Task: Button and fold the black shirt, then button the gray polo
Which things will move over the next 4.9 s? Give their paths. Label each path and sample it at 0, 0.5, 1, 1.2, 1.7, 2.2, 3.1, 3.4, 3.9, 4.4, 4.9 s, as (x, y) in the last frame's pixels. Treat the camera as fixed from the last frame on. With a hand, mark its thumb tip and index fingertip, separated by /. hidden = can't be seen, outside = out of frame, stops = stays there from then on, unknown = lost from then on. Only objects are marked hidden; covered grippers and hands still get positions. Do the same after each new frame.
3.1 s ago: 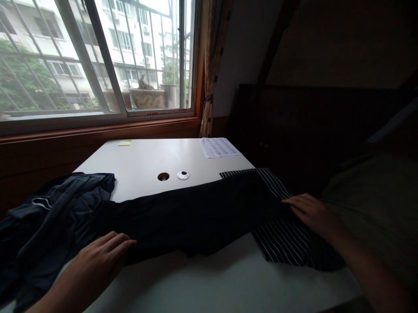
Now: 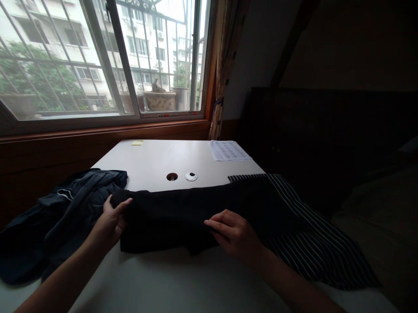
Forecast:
black polo shirt: (196, 217) (197, 214) (197, 215) (196, 217) (196, 216) (196, 217) (197, 215) (198, 213) (197, 216) (198, 232) (178, 257)
right hand: (213, 229)/(204, 223) (207, 237)/(198, 233) (209, 228)/(202, 222) (210, 225)/(202, 219) (209, 224)/(202, 220) (202, 249)/(194, 237) (192, 244)/(184, 237) (198, 256)/(189, 228) (249, 233)/(238, 232) (237, 267)/(230, 270) (185, 268)/(180, 257)

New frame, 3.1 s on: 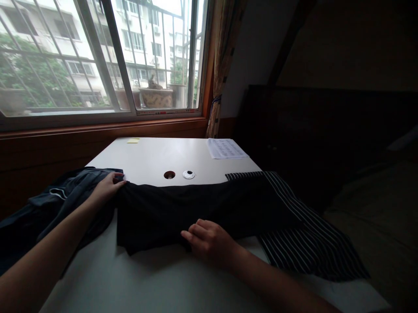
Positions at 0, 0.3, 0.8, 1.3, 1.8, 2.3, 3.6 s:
black polo shirt: (194, 213) (195, 210) (194, 214) (195, 230) (176, 255) (189, 258) (171, 239)
left hand: (126, 180)/(122, 176) (135, 196)/(136, 186) (121, 240)/(136, 235) (96, 208)/(106, 201) (130, 190)/(130, 186) (167, 170)/(164, 169) (111, 200)/(104, 190)
right hand: (190, 241)/(181, 235) (195, 253)/(186, 226) (246, 229)/(235, 229) (234, 263)/(227, 266) (183, 265)/(177, 255) (169, 219)/(173, 211) (221, 183)/(224, 177)

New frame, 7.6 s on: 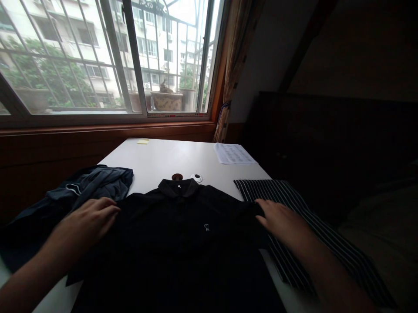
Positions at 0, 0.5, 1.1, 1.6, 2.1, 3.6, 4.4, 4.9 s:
right hand: (259, 216)/(254, 203) (193, 200)/(196, 189) (198, 197)/(200, 187) (213, 193)/(216, 184) (211, 188)/(214, 181) (241, 205)/(246, 198) (252, 206)/(256, 201) (254, 209)/(254, 199)

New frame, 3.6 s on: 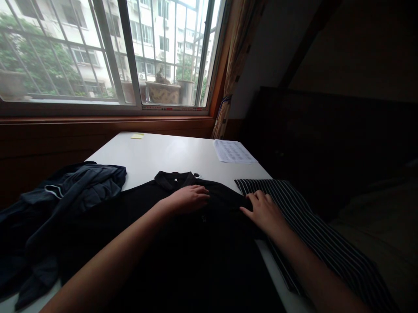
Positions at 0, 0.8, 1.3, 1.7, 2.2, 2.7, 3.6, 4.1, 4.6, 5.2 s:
left hand: (205, 204)/(210, 198) (220, 204)/(223, 195) (219, 204)/(224, 195) (221, 210)/(224, 196) (226, 206)/(230, 199) (221, 199)/(214, 184) (212, 214)/(214, 192) (215, 206)/(218, 196) (218, 200)/(221, 187) (219, 195)/(221, 183)
right hand: (243, 207)/(248, 200) (256, 208)/(259, 203) (258, 212)/(257, 201) (255, 210)/(260, 199) (253, 203)/(260, 189) (231, 236)/(223, 218) (253, 242)/(243, 235) (247, 243)/(247, 245) (240, 234)/(243, 238) (225, 251)/(218, 222)

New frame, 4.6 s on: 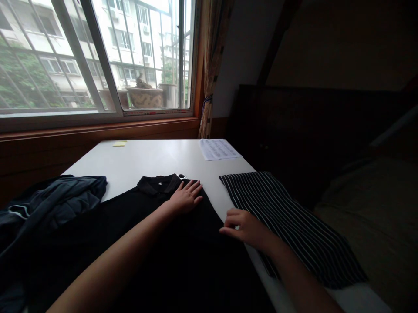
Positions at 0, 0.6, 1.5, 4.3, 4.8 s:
black polo shirt: (162, 250) (160, 250) (161, 249) (157, 255) (154, 256)
left hand: (202, 199)/(204, 186) (203, 193)/(205, 181) (206, 209)/(206, 193) (41, 244)/(32, 254) (45, 213)/(43, 217)
right hand: (221, 229)/(225, 232) (208, 248)/(201, 220) (218, 267)/(210, 234) (127, 241)/(123, 218) (95, 258)/(108, 223)

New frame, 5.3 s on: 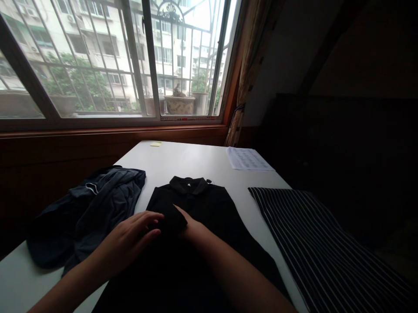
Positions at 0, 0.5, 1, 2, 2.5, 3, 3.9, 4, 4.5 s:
left hand: (157, 232)/(164, 219) (121, 267)/(140, 242) (109, 265)/(124, 244) (110, 264)/(126, 250) (109, 274)/(128, 256) (116, 279)/(133, 260) (115, 281)/(130, 264) (115, 281)/(130, 264) (153, 231)/(162, 215)
right hand: (156, 223)/(156, 221) (169, 196)/(164, 198) (170, 227)/(165, 205) (156, 196)/(158, 185) (153, 190)/(153, 183) (144, 222)/(145, 207) (146, 206)/(147, 191) (148, 208)/(147, 193) (207, 191)/(203, 189)

